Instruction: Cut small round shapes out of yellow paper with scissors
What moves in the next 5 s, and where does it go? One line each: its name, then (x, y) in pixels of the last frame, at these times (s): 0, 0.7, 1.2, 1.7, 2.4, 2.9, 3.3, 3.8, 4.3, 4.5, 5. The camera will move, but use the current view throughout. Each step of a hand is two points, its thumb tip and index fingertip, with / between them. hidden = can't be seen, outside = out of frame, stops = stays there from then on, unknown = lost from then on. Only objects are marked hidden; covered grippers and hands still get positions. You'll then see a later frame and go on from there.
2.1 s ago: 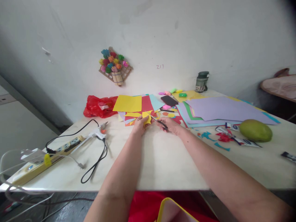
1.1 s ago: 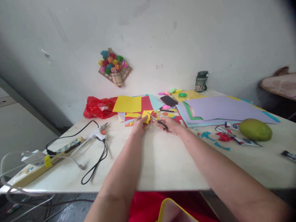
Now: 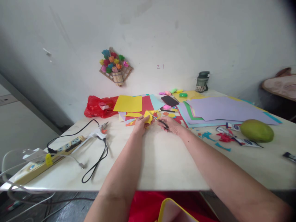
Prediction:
left hand: (151, 116)/(151, 117) (150, 115)/(149, 117) (150, 115)/(148, 117) (145, 113)/(143, 115) (150, 111)/(150, 114) (149, 113)/(147, 115) (149, 113)/(148, 115) (150, 114)/(149, 114) (149, 114)/(148, 114) (149, 114)/(148, 114) (148, 114)/(145, 116)

